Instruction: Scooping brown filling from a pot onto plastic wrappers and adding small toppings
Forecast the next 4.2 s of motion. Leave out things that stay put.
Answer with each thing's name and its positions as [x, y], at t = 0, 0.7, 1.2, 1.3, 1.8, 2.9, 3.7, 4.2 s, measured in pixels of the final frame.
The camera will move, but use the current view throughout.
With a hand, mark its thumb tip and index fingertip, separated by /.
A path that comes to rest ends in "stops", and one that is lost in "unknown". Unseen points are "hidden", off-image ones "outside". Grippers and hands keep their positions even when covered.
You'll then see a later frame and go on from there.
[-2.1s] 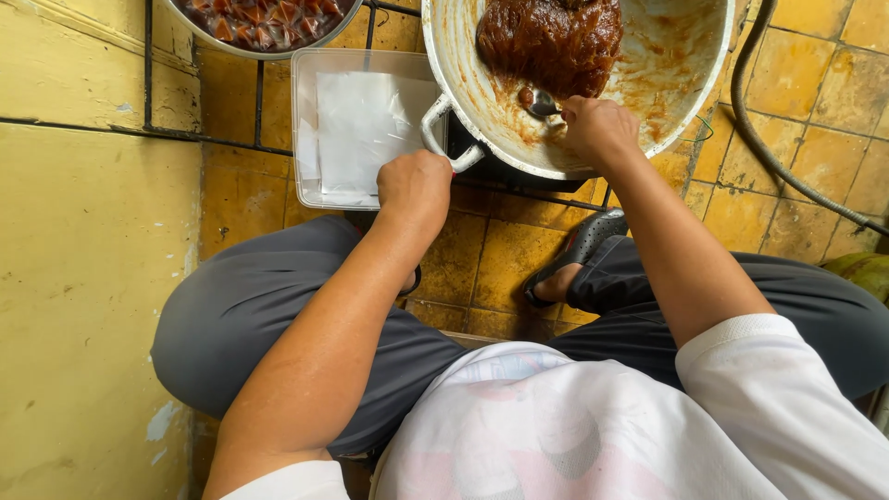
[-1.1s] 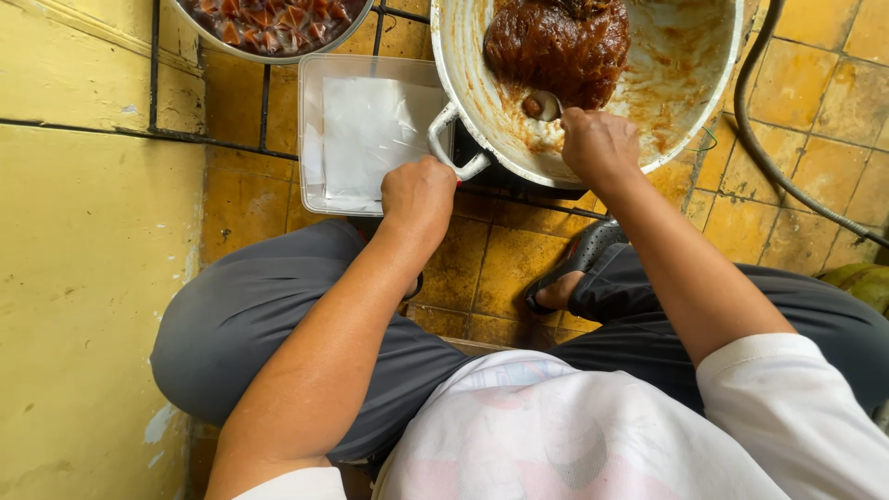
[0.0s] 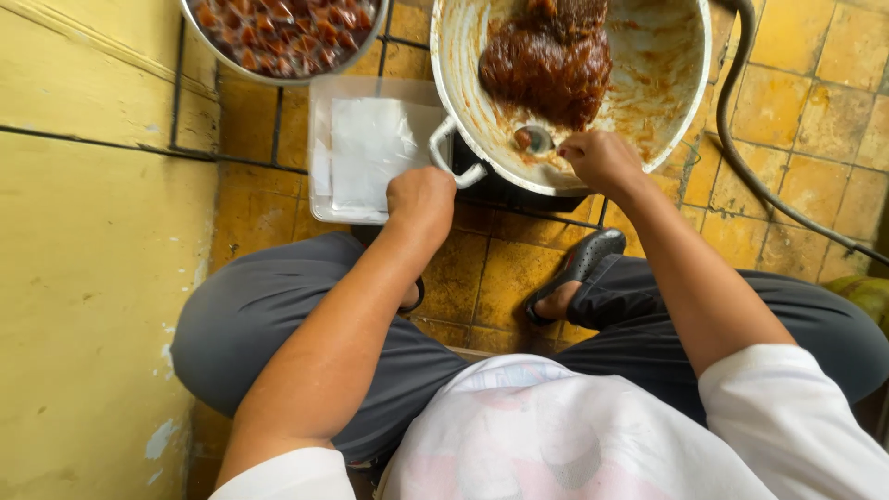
metal spoon: [543, 143] [578, 107] [560, 131] [561, 135] [593, 105] [652, 118] [658, 118] [598, 127]
clear plastic wrapper for filling: hidden hidden [516, 60] [513, 61] [540, 34] [633, 78] [605, 93] [584, 81]
left hand: [427, 198]/[432, 202] [480, 88]/[505, 51] [493, 54]/[522, 40] [491, 51]/[518, 42] [510, 72]/[535, 21] [630, 126]/[609, 35] [602, 126]/[581, 52] [559, 104]/[541, 38]
right hand: [567, 156]/[561, 157] [608, 131]/[588, 120] [602, 148]/[570, 139] [600, 145]/[573, 144] [621, 132]/[605, 120] [665, 162]/[675, 120] [667, 159]/[680, 116] [631, 150]/[613, 142]

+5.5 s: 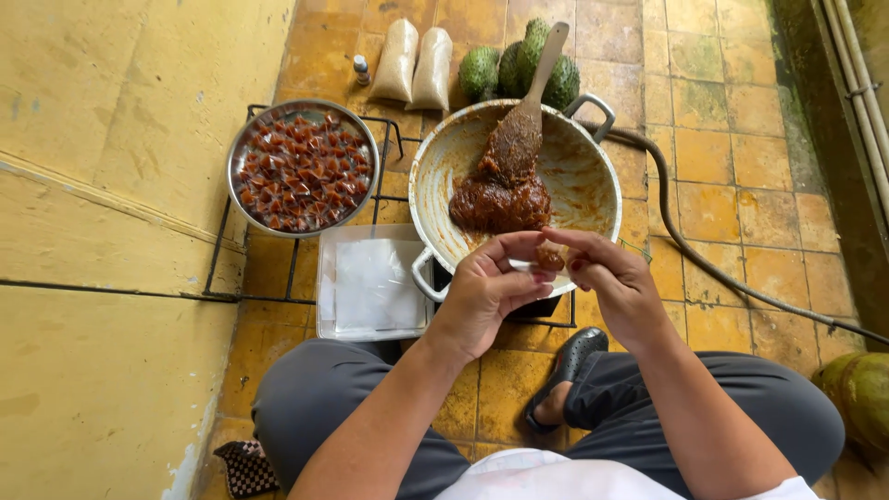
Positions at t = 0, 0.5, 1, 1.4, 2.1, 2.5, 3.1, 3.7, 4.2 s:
clear plastic wrapper for filling: [547, 258] [557, 261] [575, 272] [573, 281] [559, 269] [565, 284] [555, 264] [558, 253] [565, 258]
left hand: [541, 280]/[541, 240] [560, 276]/[557, 244] [568, 283]/[573, 254] [574, 294]/[578, 262] [541, 259]/[559, 237] [558, 272]/[567, 271] [543, 252]/[549, 242] [555, 257]/[555, 239] [557, 263]/[559, 249]
right hand: [581, 271]/[551, 230] [581, 274]/[583, 270] [589, 277]/[578, 223] [606, 285]/[552, 217] [584, 270]/[580, 270] [582, 271]/[579, 274] [568, 277]/[570, 242] [567, 260]/[565, 239] [578, 264]/[572, 252]

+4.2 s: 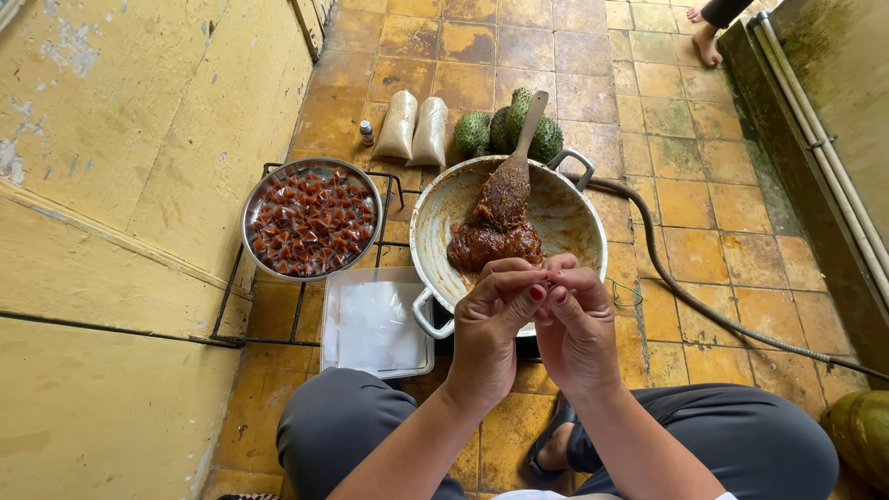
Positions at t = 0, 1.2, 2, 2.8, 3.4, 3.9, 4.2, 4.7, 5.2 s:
clear plastic wrapper for filling: [546, 282] [553, 281] [545, 282] [553, 286] [528, 273] [509, 275] [501, 285] [509, 312] [511, 317]
left hand: [538, 285]/[540, 274] [550, 292]/[549, 276] [523, 278]/[526, 273] [552, 308]/[550, 299] [515, 277]/[523, 265] [496, 282]/[498, 263] [496, 292]/[500, 268] [495, 307]/[499, 303] [507, 319]/[507, 311]
right hand: [558, 288]/[552, 277] [566, 291]/[560, 287] [566, 279]/[563, 278] [567, 304]/[566, 297] [544, 284]/[542, 256] [522, 279]/[521, 278] [524, 279]/[516, 268] [540, 300]/[529, 284] [520, 322]/[518, 315]

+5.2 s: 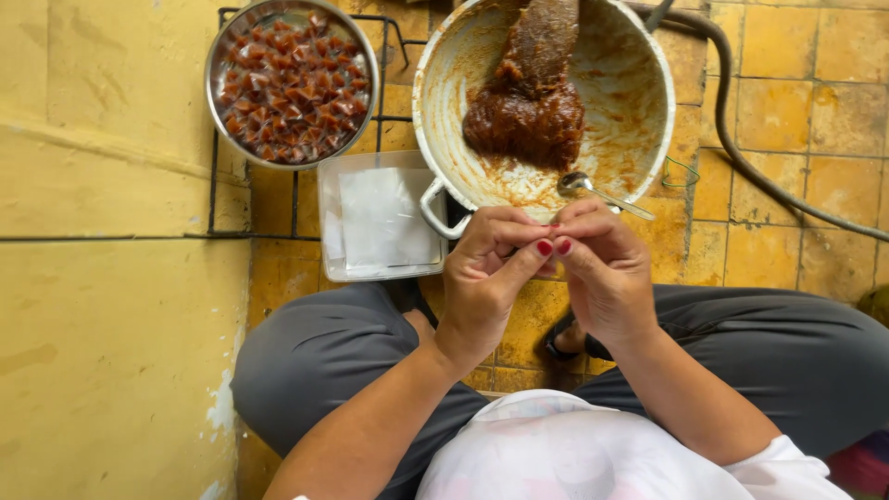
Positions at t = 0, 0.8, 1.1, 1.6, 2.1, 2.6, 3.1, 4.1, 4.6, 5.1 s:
metal spoon: [600, 196] [600, 196] [600, 196] [575, 192] [529, 161] [499, 140] [499, 149] [506, 159] [502, 161] [502, 165]
clear plastic wrapper for filling: [550, 236] [325, 141] hidden hidden hidden hidden hidden hidden hidden hidden
left hand: [545, 243]/[545, 230] [350, 261]/[373, 262] [424, 417]/[483, 443] [557, 438]/[544, 457] [539, 386]/[548, 371] [503, 341]/[513, 330] [492, 339]/[496, 325] stops
right hand: [561, 239]/[559, 230] [342, 158]/[330, 137] [504, 174]/[486, 156] [618, 218]/[615, 201] [568, 181]/[554, 167] [538, 170]/[514, 145] [530, 172]/[515, 157] [534, 173]/[519, 163] stops

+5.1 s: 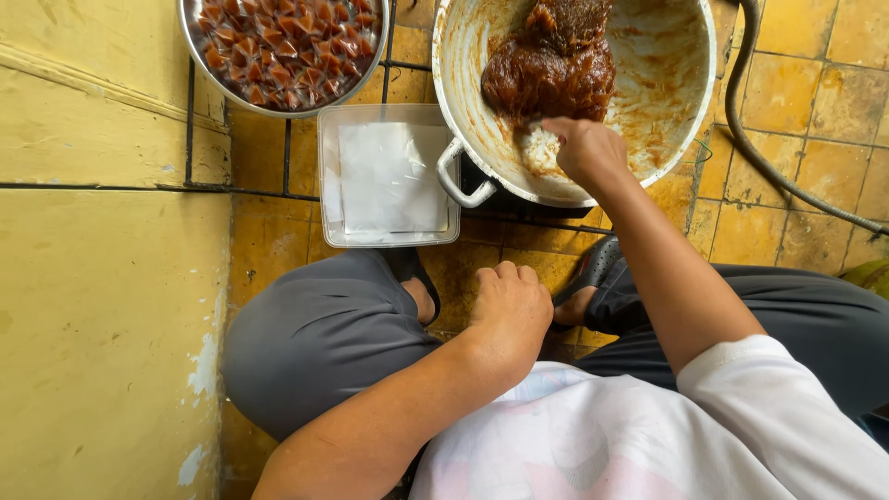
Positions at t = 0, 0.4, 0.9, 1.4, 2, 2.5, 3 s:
metal spoon: [535, 124] [527, 121] [541, 119] [549, 138] [576, 159] stops
left hand: [516, 316]/[522, 297] [516, 318]/[523, 298] [515, 316]/[520, 297] [515, 319]/[525, 301] [535, 317]/[535, 308] [546, 300]/[539, 286] [537, 288]/[537, 277]
right hand: [563, 136]/[542, 126] [557, 144]/[536, 132] [567, 136]/[547, 124] [558, 178]/[548, 155] outside unknown

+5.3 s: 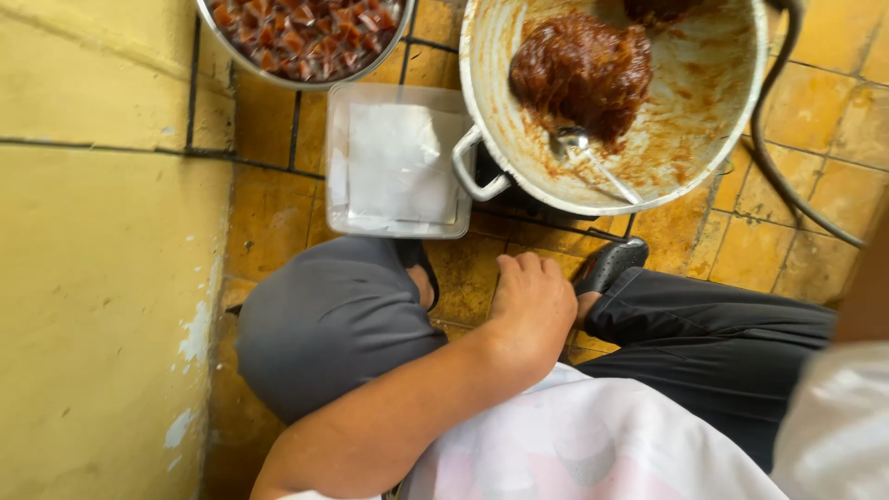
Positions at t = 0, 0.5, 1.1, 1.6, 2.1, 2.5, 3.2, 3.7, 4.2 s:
metal spoon: [594, 161] [594, 161] [594, 161] [594, 141] [600, 128] [623, 135] [644, 136] [641, 136] [634, 133]
clear plastic wrapper sheet: hidden hidden hidden [385, 151] [403, 152] [454, 130] [574, 192] [399, 151] [415, 144]
left hand: [539, 301]/[545, 285] [407, 201]/[413, 202] [376, 180]/[364, 161] [385, 168]/[380, 170] [417, 155]/[407, 143] [495, 168]/[480, 152] [587, 203]/[576, 185] [386, 155]/[394, 148] [414, 155]/[410, 154]

